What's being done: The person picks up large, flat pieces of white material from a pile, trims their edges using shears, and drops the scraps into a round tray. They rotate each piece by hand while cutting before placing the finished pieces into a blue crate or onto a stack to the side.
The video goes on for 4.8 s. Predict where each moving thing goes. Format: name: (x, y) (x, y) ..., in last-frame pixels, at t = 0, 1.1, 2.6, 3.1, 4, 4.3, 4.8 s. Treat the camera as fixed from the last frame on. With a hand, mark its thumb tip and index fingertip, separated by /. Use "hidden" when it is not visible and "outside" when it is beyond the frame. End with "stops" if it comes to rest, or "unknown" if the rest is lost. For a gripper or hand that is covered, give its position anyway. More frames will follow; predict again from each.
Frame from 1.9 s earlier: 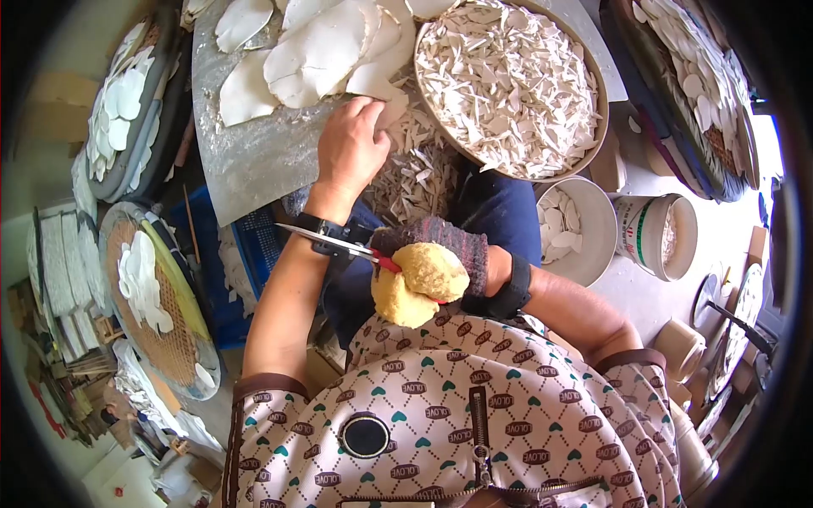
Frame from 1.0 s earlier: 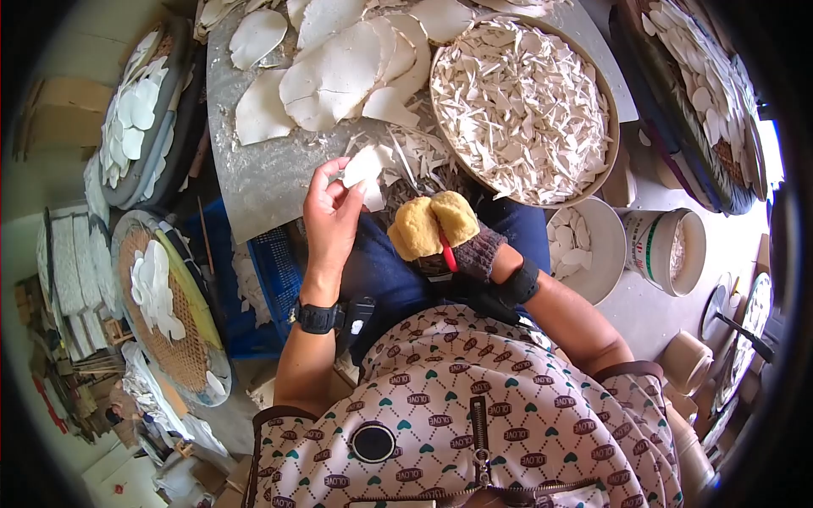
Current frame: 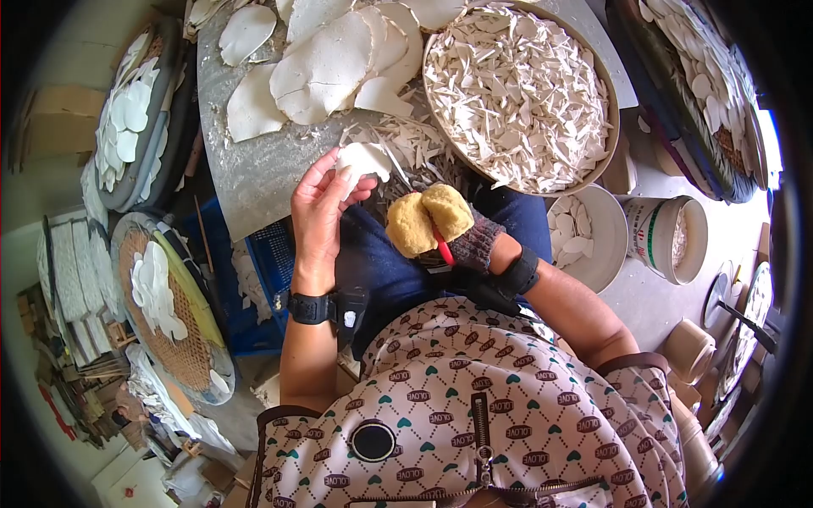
shears with padded yellow handles: (415, 197) (410, 213) (421, 211) (422, 202) (423, 206) (419, 203) (415, 201)
small white slice fragment: (363, 164) (345, 176) hidden hidden hidden hidden hidden
small angular white slice fragment: (381, 97) (381, 97) (330, 140) (377, 168) (367, 175) stops
left hand: (346, 171)/(341, 150) (341, 176)/(326, 147) (332, 154)/(325, 143) (376, 181)/(366, 154) (352, 171)/(352, 152) (360, 171)/(342, 154) (360, 171)/(351, 152)
right hand: (418, 210)/(400, 219) (409, 252)/(397, 234) (422, 242)/(413, 234) (415, 242)/(406, 224) (419, 243)/(410, 230) (415, 247)/(404, 229) (411, 244)/(401, 225)

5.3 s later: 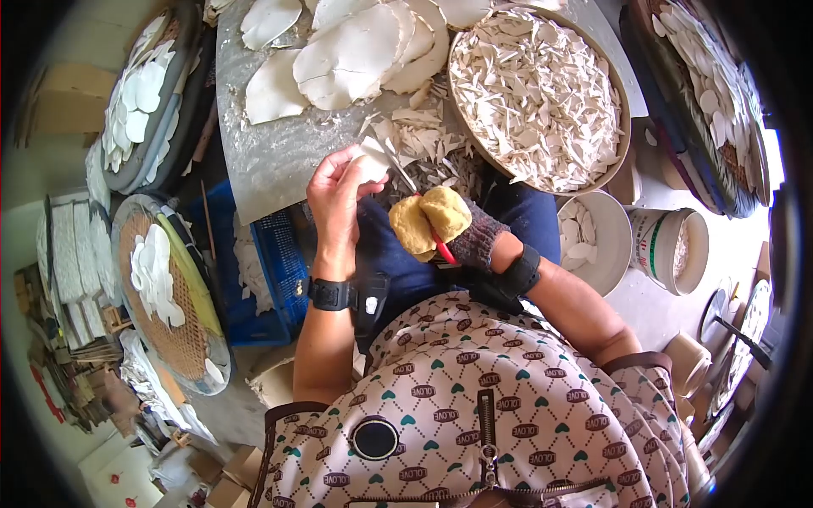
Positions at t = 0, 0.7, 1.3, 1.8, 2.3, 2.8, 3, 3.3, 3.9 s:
shears with padded yellow handles: (419, 197) (411, 237) (435, 281) (446, 282) (437, 279) stops
small angular white slice fragment: (370, 163) (272, 215) hidden hidden hidden hidden hidden hidden hidden
bunch of white trimming scraps: (418, 131) (418, 131) (414, 133) (412, 132) (382, 143) (387, 142) (395, 139) (388, 129) (455, 161)
left hand: (361, 160)/(361, 149) (264, 212)/(265, 200) (414, 161)/(410, 153) (398, 134)/(397, 122) (339, 142)/(338, 130) (388, 156)/(380, 140) (400, 157)/(393, 139) (399, 142)/(383, 122) (451, 168)/(440, 150)
right hand: (412, 239)/(407, 228) (421, 267)/(414, 252) (442, 294)/(430, 282) (460, 299)/(453, 281) (451, 289)/(443, 277) (449, 289)/(441, 275) (449, 287)/(438, 273) (454, 294)/(440, 279) (452, 297)/(432, 277)

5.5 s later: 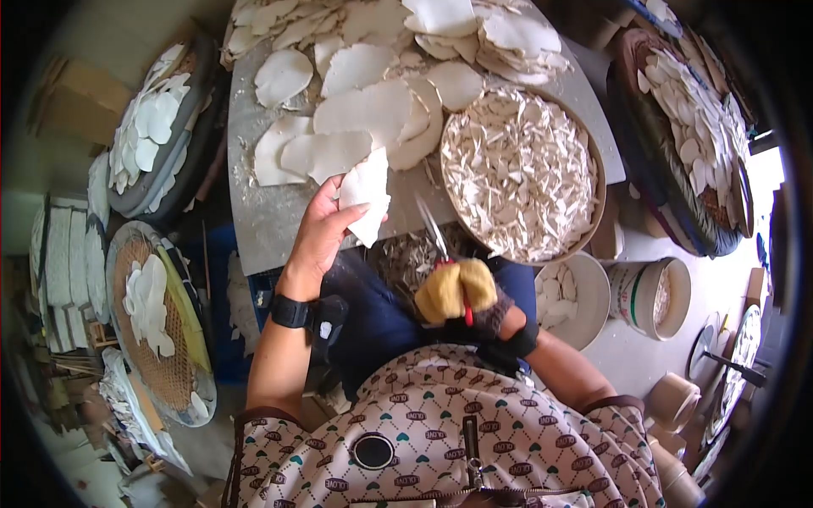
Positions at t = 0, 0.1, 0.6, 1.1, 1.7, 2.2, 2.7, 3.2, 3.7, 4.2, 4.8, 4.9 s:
medium pointed white slice: (366, 194) (380, 216) (386, 217) (387, 210) (384, 219) (389, 224) (389, 223) (388, 227) (382, 229) (390, 232) (393, 242) (391, 243)
left hand: (367, 208)/(364, 176) (380, 229)/(376, 196) (363, 235)/(344, 207) (371, 220)/(357, 194) (371, 221)/(364, 197) (378, 226)/(372, 198) (376, 223)/(355, 196) (379, 224)/(371, 202) (374, 222)/(364, 198) (387, 227)/(381, 200) (389, 239)/(394, 210) (388, 240)/(393, 211)
right hand: (446, 299)/(435, 289) (449, 270)/(435, 265) (445, 274)/(432, 268) (438, 289)/(434, 275) (435, 287)/(425, 282) (432, 293)/(425, 281) (432, 291)/(422, 280) (431, 297)/(425, 280) (433, 302)/(428, 282) (437, 287)/(427, 280) stops

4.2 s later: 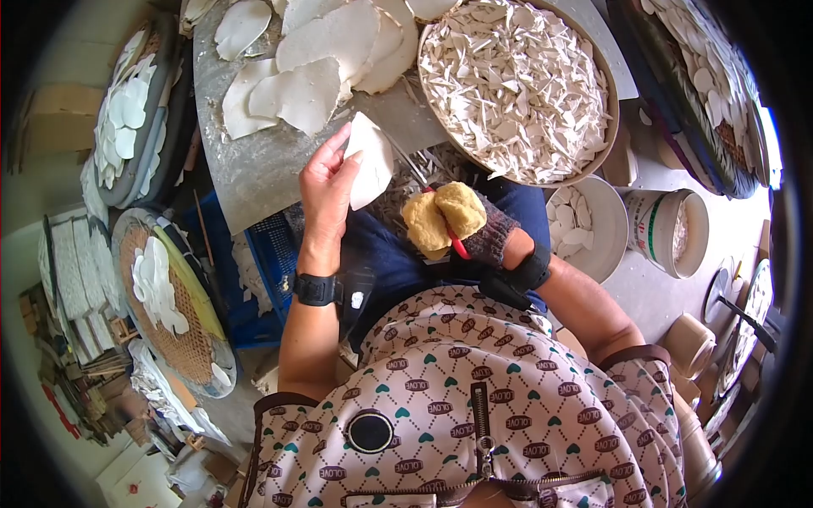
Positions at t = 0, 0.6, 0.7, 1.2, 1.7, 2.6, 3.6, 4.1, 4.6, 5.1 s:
shears with padded yellow handles: (429, 190) (429, 189) (429, 191) (437, 185) (423, 203) (400, 225) (420, 199) (434, 189) (486, 185) (495, 192)
large irregular white slice: (297, 95) (297, 95) (297, 95) (297, 95) (297, 95) (297, 95) (277, 123) (342, 125) (405, 96) (411, 106)
left hand: (364, 155)/(355, 127) (367, 168)/(369, 135) (365, 170)/(368, 137) (345, 174)/(323, 142) (352, 161)/(326, 126) (199, 227)/(174, 209) (221, 129)/(230, 120) (361, 139)/(337, 114) (429, 112)/(418, 82) (442, 114)/(449, 99)
right hand: (429, 219)/(417, 211) (426, 229)/(414, 216) (429, 226)/(418, 216) (454, 198)/(438, 196) (423, 248)/(412, 228) (411, 260)/(405, 241) (429, 221)/(420, 221) (439, 214)/(422, 210) (478, 219)/(471, 206) (505, 233)/(491, 210)

